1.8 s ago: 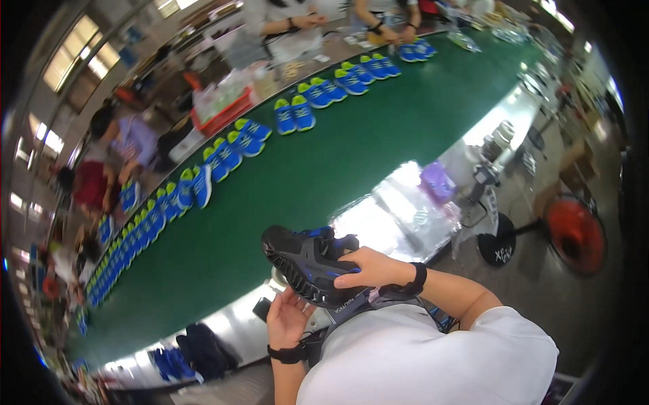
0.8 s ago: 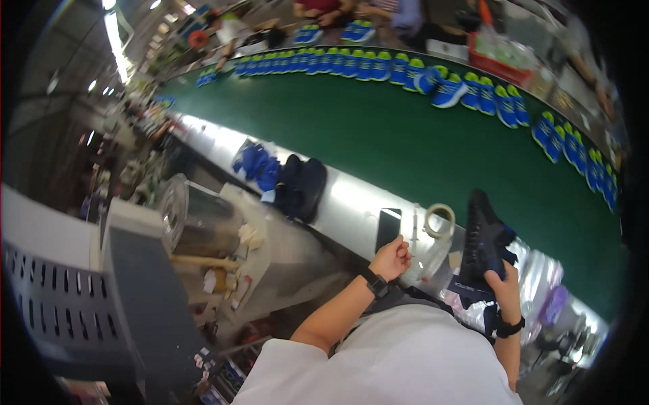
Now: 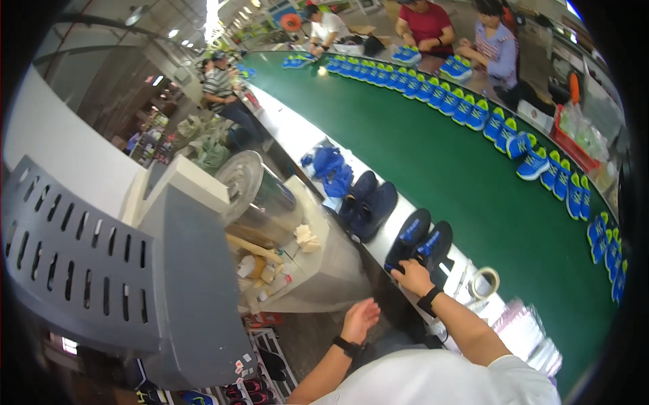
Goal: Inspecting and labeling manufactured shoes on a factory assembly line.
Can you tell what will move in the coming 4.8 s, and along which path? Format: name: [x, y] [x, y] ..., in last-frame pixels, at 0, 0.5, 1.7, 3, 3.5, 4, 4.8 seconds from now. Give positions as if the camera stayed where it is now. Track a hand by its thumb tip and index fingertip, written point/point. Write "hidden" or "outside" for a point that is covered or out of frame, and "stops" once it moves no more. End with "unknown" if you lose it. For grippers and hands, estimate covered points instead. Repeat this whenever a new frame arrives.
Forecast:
navy sneaker with black sole: [358, 198] [358, 198] [355, 191] [467, 197] [501, 228] [538, 225] [519, 249]
navy sneaker with black sole: [376, 211] [376, 211] [372, 208] [479, 237] [519, 270] [546, 269] [557, 284]
left hand: [366, 302]/[372, 300] [455, 292]/[449, 269] [349, 215]/[341, 213] [457, 251]/[465, 244] [492, 281]/[503, 259] [491, 298]/[497, 289] [490, 221]/[503, 224]
right hand: [393, 272]/[402, 264] [504, 281]/[466, 269] [487, 324]/[490, 319] [498, 302]/[510, 277] [483, 318]/[543, 293] [518, 322]/[555, 279] [538, 320]/[538, 286]

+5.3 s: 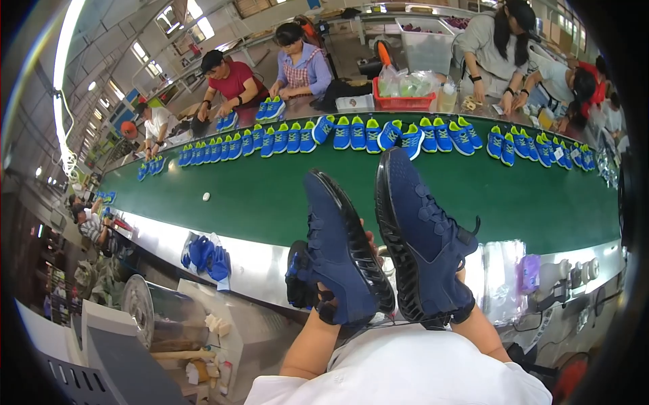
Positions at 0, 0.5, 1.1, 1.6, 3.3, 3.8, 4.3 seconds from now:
navy sneaker with black sole: [343, 248] [351, 252] [358, 253] [357, 259] [353, 254] [350, 253] [349, 258]
left hand: [328, 239]/[369, 227] [318, 258]/[345, 241] [324, 253]/[347, 240] [324, 261]/[348, 248] [309, 255]/[344, 236] [315, 255]/[341, 236] [305, 257]/[343, 250]

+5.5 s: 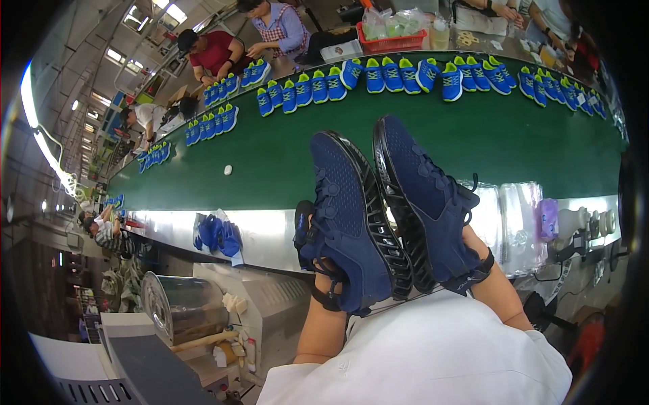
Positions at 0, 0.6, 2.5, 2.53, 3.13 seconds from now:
navy sneaker with black sole: [353, 223] [343, 203] [254, 259] [252, 252] [240, 256]
navy sneaker with black sole: [426, 206] [421, 187] [280, 241] [275, 237] [263, 247]
left hand: [315, 231]/[345, 219] [322, 221]/[327, 191] [260, 263]/[265, 252] [253, 263]/[259, 254] [370, 228]/[348, 205]
right hand: [446, 221]/[429, 217] [443, 217]/[426, 199] [294, 231]/[296, 235] [287, 232]/[290, 235] [359, 203]/[344, 224]

